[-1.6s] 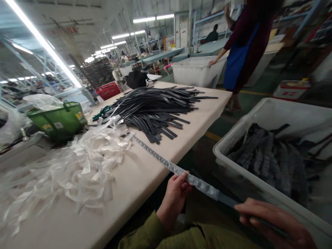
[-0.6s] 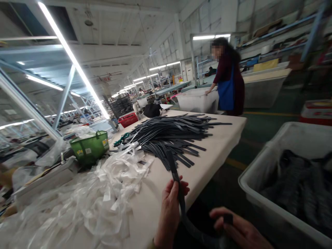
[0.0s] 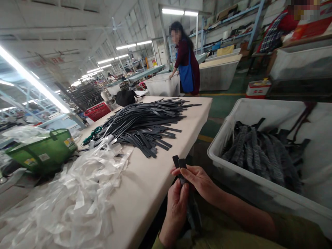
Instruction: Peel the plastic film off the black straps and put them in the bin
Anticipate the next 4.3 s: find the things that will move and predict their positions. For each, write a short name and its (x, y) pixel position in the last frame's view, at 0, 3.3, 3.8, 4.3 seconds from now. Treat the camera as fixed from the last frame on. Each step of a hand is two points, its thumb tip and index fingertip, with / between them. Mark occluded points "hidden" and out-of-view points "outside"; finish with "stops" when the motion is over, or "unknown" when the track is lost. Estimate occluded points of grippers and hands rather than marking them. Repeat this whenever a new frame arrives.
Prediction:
bunch of black straps: hidden (144, 144) (158, 153) (155, 167)
right hand: (182, 168)/(174, 176) (138, 139)/(141, 137) (158, 146)/(160, 151) (167, 180)/(162, 178)

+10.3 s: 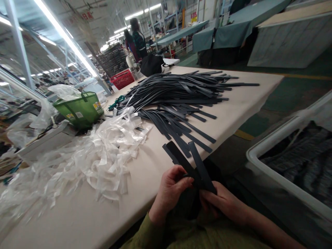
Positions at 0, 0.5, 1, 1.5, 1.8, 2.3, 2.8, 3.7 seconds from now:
bunch of black straps: (200, 176) (205, 169) (223, 168) (192, 168) (183, 170) (184, 167) (191, 155) (206, 178)
clear plastic film sleeve: hidden hidden (148, 130) (170, 182) (166, 180) (160, 176) (153, 169) (148, 163)
left hand: (193, 178)/(189, 175) (167, 148)/(165, 153) (153, 132)/(154, 134) (169, 184)/(175, 180) (164, 188)/(166, 185) (176, 181)/(182, 188) (165, 174)/(167, 178) (153, 163)/(155, 165)
right hand: (197, 190)/(204, 207) (205, 183)/(211, 199) (221, 174)/(220, 189) (193, 179)/(190, 185) (180, 183)/(188, 196) (182, 182)/(190, 194) (187, 166)/(195, 179) (205, 196)/(211, 205)

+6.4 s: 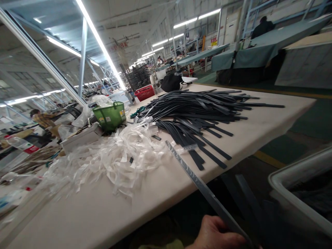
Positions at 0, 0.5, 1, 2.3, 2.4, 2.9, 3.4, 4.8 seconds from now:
bunch of black straps: hidden hidden (272, 229) (278, 208) (294, 197) (285, 165) (298, 184) outside
clear plastic film sleeve: (195, 178) (196, 178) (195, 181) (187, 204) (202, 230) (227, 203) (250, 213) hidden
black strap: (218, 206) (220, 208) (220, 210) (192, 211) (207, 237) (225, 213) (253, 211) hidden
left hand: (245, 236)/(243, 232) (254, 247)/(251, 239) (236, 224)/(232, 222) (168, 147)/(169, 144) (190, 172)/(192, 167) (216, 211)/(220, 214) (251, 220)/(255, 232) (216, 215)/(215, 212)

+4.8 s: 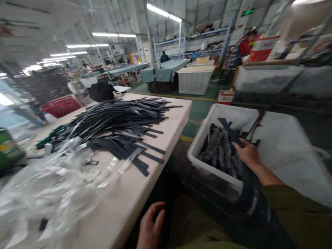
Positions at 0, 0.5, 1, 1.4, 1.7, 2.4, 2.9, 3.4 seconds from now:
bunch of black straps: (244, 156) (228, 155) (208, 154) (175, 169) (155, 180) (161, 181) (177, 187) (181, 204)
clear plastic film sleeve: (129, 161) (129, 161) (134, 154) (143, 187) (142, 208) (144, 199) (128, 193) (127, 189)

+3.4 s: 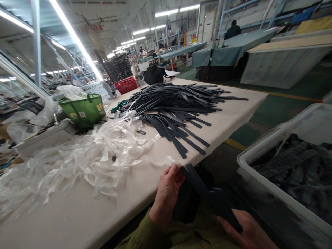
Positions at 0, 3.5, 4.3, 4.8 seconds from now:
bunch of black straps: (218, 202) hidden (275, 203) (266, 232)
clear plastic film sleeve: (170, 162) (181, 167) (195, 179) (193, 176)
black strap: hidden (203, 190) (215, 201) (204, 188)
left hand: (176, 163)/(177, 167) (240, 229)/(239, 218) (223, 204)/(224, 210) (213, 193)/(215, 190)

